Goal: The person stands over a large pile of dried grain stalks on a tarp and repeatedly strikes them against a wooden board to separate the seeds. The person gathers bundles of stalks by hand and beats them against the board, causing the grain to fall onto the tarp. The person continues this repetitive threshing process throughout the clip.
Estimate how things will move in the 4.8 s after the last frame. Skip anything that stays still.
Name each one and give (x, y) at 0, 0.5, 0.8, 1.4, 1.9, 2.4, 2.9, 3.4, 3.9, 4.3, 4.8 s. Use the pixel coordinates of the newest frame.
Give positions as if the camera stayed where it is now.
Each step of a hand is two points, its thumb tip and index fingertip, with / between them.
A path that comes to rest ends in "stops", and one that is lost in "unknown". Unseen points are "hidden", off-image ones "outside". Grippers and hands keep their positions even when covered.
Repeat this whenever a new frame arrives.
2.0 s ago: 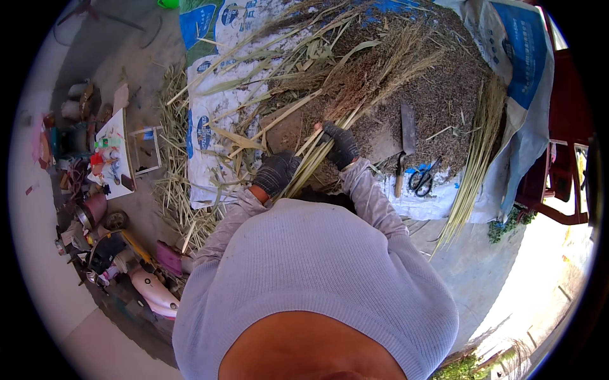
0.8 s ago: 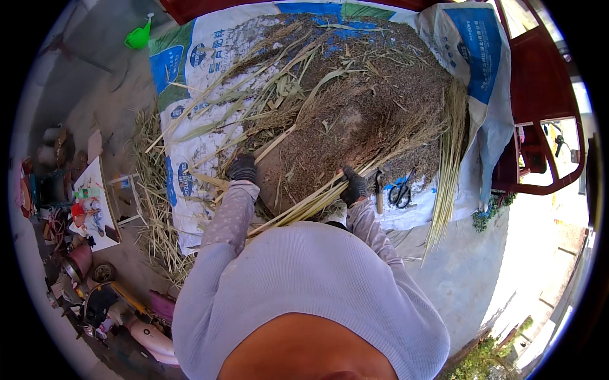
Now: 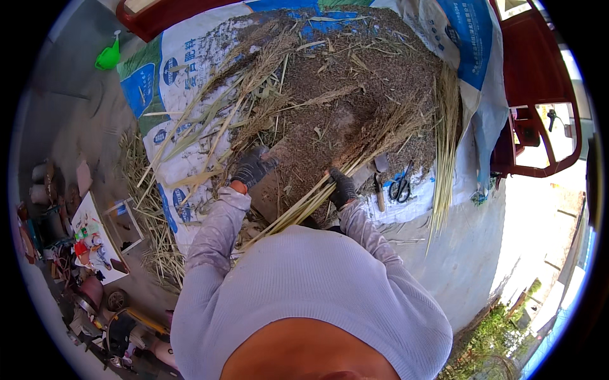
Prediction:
bundle of sorghum stalks: (344, 174) (329, 166) (319, 176) (326, 179) (319, 176) (319, 176) (310, 180) (311, 183) (305, 183) (300, 184) (302, 187)
cleaver with wooden handle: (380, 173) (380, 173) (380, 173) (380, 173) (380, 173) (390, 166) (395, 162) (329, 206) (366, 153) (360, 146) (337, 172)
left hand: (275, 161)/(263, 149) (305, 196)/(300, 195) (307, 197)/(305, 191) (317, 209)/(319, 210) (314, 206)/(309, 207) (309, 211)/(301, 202) (302, 215)/(290, 205) (298, 216)/(285, 210) (288, 220)/(278, 215) (290, 221)/(282, 215) (291, 224)/(286, 228)
right hand: (333, 169)/(331, 171) (313, 174)/(307, 175) (316, 184)/(306, 185) (316, 198)/(313, 202) (338, 173)/(340, 172) (372, 179)/(380, 176) (378, 174)/(380, 167) (328, 211)/(326, 201) (359, 163)/(360, 157) (354, 152)/(357, 148) (336, 183)/(336, 177)

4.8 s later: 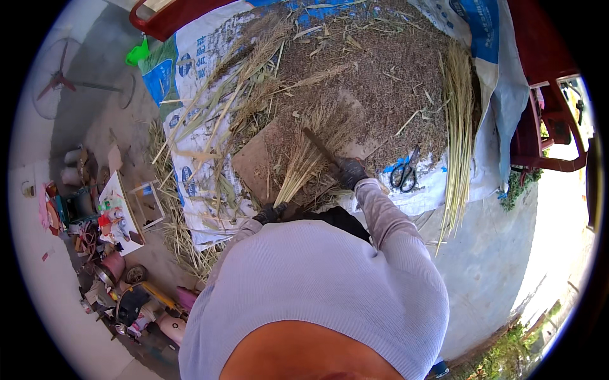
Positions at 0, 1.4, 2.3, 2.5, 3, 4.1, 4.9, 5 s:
cleaver with wooden handle: (324, 151) (380, 105) (358, 111) (309, 187) (364, 108) (311, 178) (320, 155) (333, 142)
left hand: (285, 205)/(282, 210) (273, 212)/(268, 209) (269, 209)/(265, 204) (266, 211)/(262, 205) (264, 215)/(259, 209) (265, 216)/(258, 210) (285, 218)/(278, 213) (284, 212)/(278, 207)
right hand: (333, 167)/(335, 161) (376, 124)/(384, 128) (362, 132)/(368, 129) (322, 171)/(325, 165) (364, 128)/(370, 127) (318, 195)/(321, 188) (336, 173)/(337, 167) (348, 162)/(350, 155)

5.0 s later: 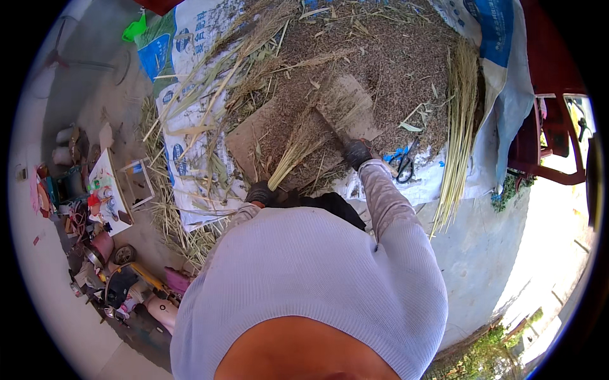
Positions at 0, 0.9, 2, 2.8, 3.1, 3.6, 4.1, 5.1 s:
bundle of sorghum stalks: (292, 154) (291, 151) (291, 151) (294, 151) (292, 152) (279, 151) stops
cleaver with wooden handle: (330, 126) (320, 121) (375, 101) (361, 114) (335, 130) (365, 135) stops
left hand: (277, 194)/(270, 190) (267, 189)/(262, 184) (274, 196)/(269, 186) (266, 180)/(263, 176) (264, 183)/(262, 179) (251, 180)/(249, 177) (248, 176)/(247, 175) (262, 170)/(262, 164)
right hand: (345, 148)/(347, 141) (325, 142)/(331, 139) (368, 119)/(376, 120) (364, 131)/(370, 130) (342, 149)/(349, 147) (376, 102)/(384, 102) (389, 77)/(382, 82) (333, 106)/(334, 112)

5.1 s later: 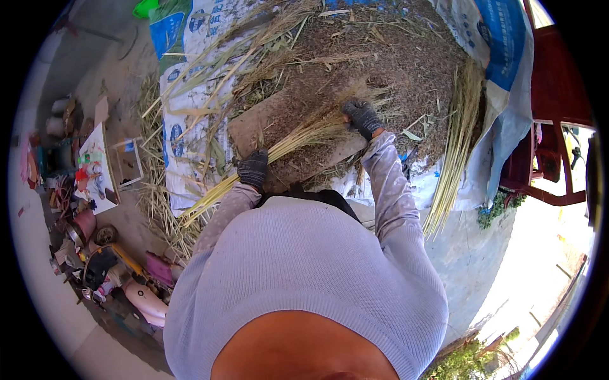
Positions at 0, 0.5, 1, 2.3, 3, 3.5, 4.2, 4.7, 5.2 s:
bundle of sorghum stalks: (285, 146) (295, 139) (315, 141) (309, 137) (306, 140) (308, 141) (314, 132) (305, 133) (305, 134)
cleaver with wooden handle: (363, 157) (363, 157) (363, 157) (387, 99) (315, 150) (386, 116) (376, 133) stops
left hand: (262, 159)/(263, 154) (271, 161)/(270, 154) (297, 185)/(294, 181) (287, 166)/(276, 174) (282, 169)/(270, 163) (288, 170)/(284, 180) (292, 162)/(288, 165) (289, 164)/(282, 159) (287, 162)/(286, 159)
right hand: (344, 104)/(344, 111) (322, 141)/(322, 147) (303, 146)/(299, 147) (375, 122)/(379, 122) (325, 163)/(330, 159) (379, 129)/(384, 129) (303, 141)/(305, 139) (300, 150)/(301, 145) (299, 152)/(300, 148)

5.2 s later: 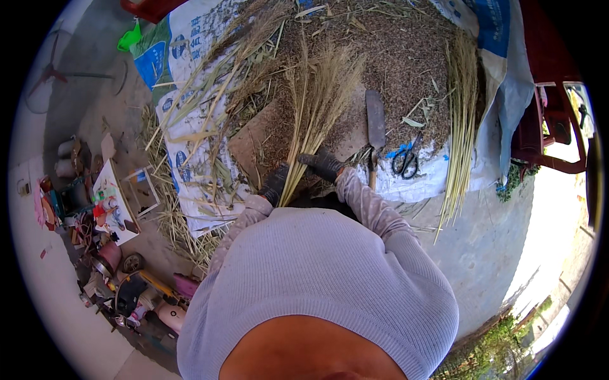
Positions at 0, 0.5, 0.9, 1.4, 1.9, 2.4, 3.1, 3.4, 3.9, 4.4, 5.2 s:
cleaver with wooden handle: (375, 127) (375, 127) (375, 127) (375, 127) (375, 127) (375, 127) (375, 127) (375, 127) (375, 123) (372, 121) (342, 109)
left hand: (292, 171)/(291, 167) (305, 179)/(304, 173) (299, 179)/(300, 174) (291, 175)/(292, 175) (284, 164)/(291, 168) (303, 172)/(300, 165) (298, 171)/(300, 169) (294, 175)/(302, 178) (297, 168)/(301, 180) (295, 169)/(288, 181) (294, 166)/(287, 166)
right hand: (299, 161)/(301, 156) (297, 160)/(300, 155) (302, 163)/(302, 154) (306, 163)/(300, 159) (305, 155)/(302, 156) (305, 158)/(303, 153) (299, 152)/(303, 149) (301, 161)/(300, 159) (356, 134)/(368, 133) (364, 135)/(377, 135) (342, 132)/(348, 129)

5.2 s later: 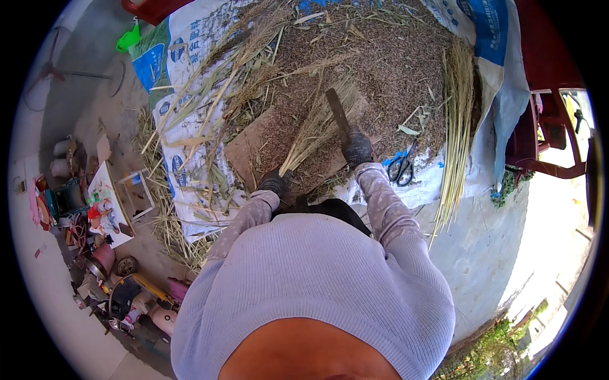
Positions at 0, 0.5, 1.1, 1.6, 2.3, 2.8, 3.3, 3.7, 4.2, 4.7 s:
cleaver with wooden handle: (340, 117) (337, 112) (317, 168) (360, 126) (372, 132) stops
left hand: (291, 172)/(283, 172) (292, 173)/(281, 180) (290, 173)/(285, 186) (291, 173)/(285, 186) (293, 179)/(292, 186) (294, 180)/(293, 186) (297, 175)/(297, 176) (294, 173)/(294, 171) (297, 175)/(298, 172) (305, 182)/(309, 180)
right hand: (339, 140)/(345, 137) (338, 135)/(345, 133) (330, 168)/(336, 164) (360, 136)/(365, 136) (328, 122)/(337, 129) (325, 132)/(327, 133) (314, 146)/(318, 150) (310, 162)/(314, 164) (316, 145)/(312, 144) (302, 162)/(299, 160)

